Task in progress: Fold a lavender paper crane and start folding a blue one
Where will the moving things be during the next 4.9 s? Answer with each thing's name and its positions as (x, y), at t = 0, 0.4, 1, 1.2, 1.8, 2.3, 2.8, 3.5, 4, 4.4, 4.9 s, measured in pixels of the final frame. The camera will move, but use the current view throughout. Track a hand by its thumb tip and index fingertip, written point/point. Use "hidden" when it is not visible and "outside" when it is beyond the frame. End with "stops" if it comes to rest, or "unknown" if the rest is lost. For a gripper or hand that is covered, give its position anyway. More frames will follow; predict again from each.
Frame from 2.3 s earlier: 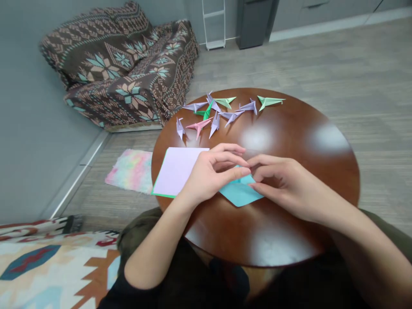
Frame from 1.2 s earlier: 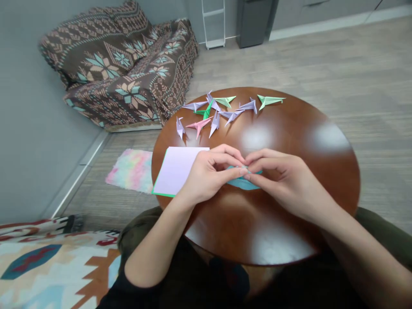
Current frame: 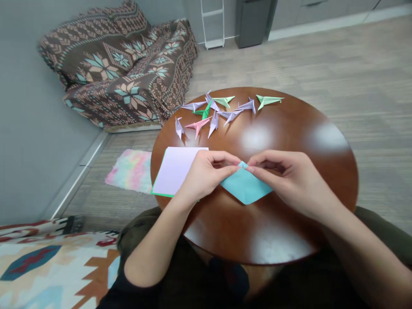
left hand: (247, 170)/(243, 167) (250, 175)/(247, 172) (250, 172)/(247, 172) (254, 176)/(247, 173) (250, 171)/(245, 171) (250, 175)/(248, 176) (250, 176)/(247, 176) (252, 181)/(247, 180) (250, 180)/(244, 176) (250, 171)/(241, 168) (245, 179)/(241, 176)
right hand: (246, 170)/(247, 175) (243, 173)/(251, 170) (246, 175)/(250, 184) (246, 176)/(249, 183) (246, 173)/(248, 182) (244, 180)/(247, 186) (243, 184)/(248, 193) (248, 187)/(251, 194) (245, 187)/(252, 195) (246, 188)/(257, 194) (242, 181)/(244, 184)

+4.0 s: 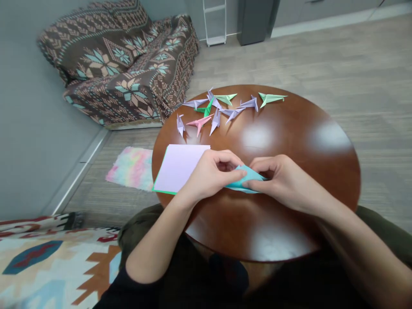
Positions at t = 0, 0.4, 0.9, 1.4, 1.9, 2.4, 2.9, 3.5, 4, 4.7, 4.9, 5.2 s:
light blue origami paper: (247, 178) (244, 179) (246, 179) (245, 190) (250, 188) (245, 189) (242, 171) (256, 166) (258, 175) (262, 188) (258, 188) (254, 191)
left hand: (252, 178)/(246, 174) (252, 169)/(244, 165) (247, 176)/(243, 174) (233, 170)/(232, 172) (246, 177)/(241, 180) (241, 176)/(237, 179) (240, 160)/(230, 161) (253, 167)/(243, 152) (251, 164)/(235, 160) (258, 175)/(252, 175) (258, 176)/(253, 180) (255, 176)/(257, 182)
right hand: (247, 185)/(253, 192) (248, 185)/(259, 192) (244, 178)/(246, 182) (250, 189)/(251, 194) (248, 182)/(247, 182) (250, 191)/(252, 195) (251, 191)/(249, 148) (247, 167)/(260, 136) (286, 146)/(263, 166) (251, 175)/(258, 182) (251, 177)/(261, 184) (253, 177)/(266, 186)

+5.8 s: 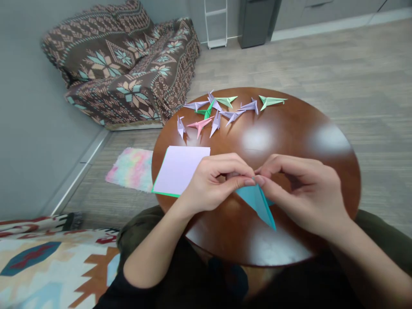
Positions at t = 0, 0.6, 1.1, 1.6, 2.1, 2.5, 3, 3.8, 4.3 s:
light blue origami paper: (257, 198) (252, 196) (256, 197) (252, 185) (248, 174) (245, 178) (246, 179) (246, 183) (244, 185)
left hand: (260, 186)/(258, 188) (259, 177)/(254, 179) (259, 179)/(254, 180) (255, 169)/(244, 168) (251, 168)/(248, 173) (247, 170)/(247, 171) (245, 186)/(259, 178) (250, 175)/(252, 172) (255, 171)/(249, 169)
right hand: (254, 180)/(265, 191) (248, 192)/(257, 191) (251, 185)/(258, 189) (253, 179)/(258, 175) (255, 173)/(257, 183) (253, 172)/(251, 180) (249, 173)/(253, 180) (249, 172)/(256, 180) (246, 175)/(254, 179)

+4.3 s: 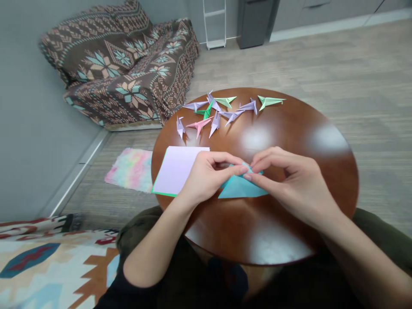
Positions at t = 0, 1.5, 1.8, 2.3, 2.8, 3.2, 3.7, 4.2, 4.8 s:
left hand: (254, 171)/(248, 169) (247, 158)/(249, 171) (246, 160)/(251, 171) (253, 180)/(248, 182) (252, 179)/(240, 180) (249, 179)/(236, 184) stops
right hand: (245, 174)/(253, 178) (248, 174)/(252, 186) (252, 170)/(255, 181) (249, 174)/(255, 187) (245, 180)/(256, 191) (247, 181)/(252, 191) stops

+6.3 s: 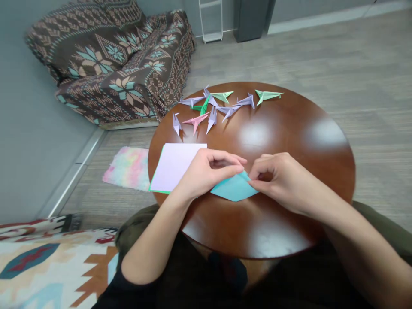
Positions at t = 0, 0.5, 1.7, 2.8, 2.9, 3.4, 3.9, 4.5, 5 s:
light blue origami paper: (235, 185) (236, 184) (235, 184) (240, 183) (239, 181) (244, 181) (244, 177) (247, 181) (236, 162)
left hand: (246, 169)/(244, 169) (246, 172)/(242, 171) (245, 169)/(242, 167) (249, 172)/(241, 170) (250, 172)/(242, 171) (250, 172)/(245, 173) (251, 176)/(246, 178) (254, 180)/(249, 182) (239, 154)/(233, 157)
right hand: (248, 181)/(255, 192) (244, 176)/(246, 187) (245, 177)/(247, 186) (250, 177)/(251, 187) (248, 175)/(250, 179) (245, 180)/(251, 189) (244, 182)/(253, 191) (248, 188)/(254, 195) (237, 172)/(244, 142)

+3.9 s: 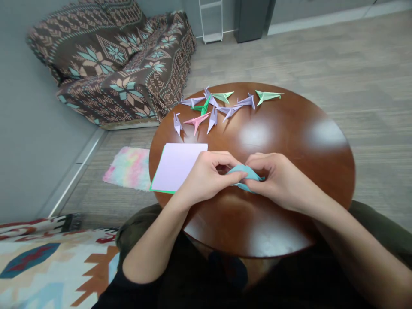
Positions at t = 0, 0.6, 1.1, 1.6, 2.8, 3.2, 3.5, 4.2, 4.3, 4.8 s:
light blue origami paper: (245, 177) (248, 181) (237, 162) (245, 164) (253, 151) (248, 157) (248, 157) (253, 153) (253, 154) (255, 159)
left hand: (252, 176)/(247, 177) (255, 180)/(250, 182) (240, 154)/(234, 156) (236, 154)/(237, 144) (240, 156)/(235, 156) (238, 155)/(239, 141) (241, 157)/(239, 140) (235, 151)/(234, 143) (236, 152)/(235, 146) (247, 161)/(237, 155)
right hand: (245, 182)/(254, 191) (249, 188)/(255, 195) (238, 172)/(245, 142) (244, 167)/(252, 147) (251, 154)/(257, 151) (244, 158)/(248, 162) (244, 156)/(244, 156) (249, 152)/(247, 152) (249, 152)/(247, 151) (245, 157)/(258, 167)

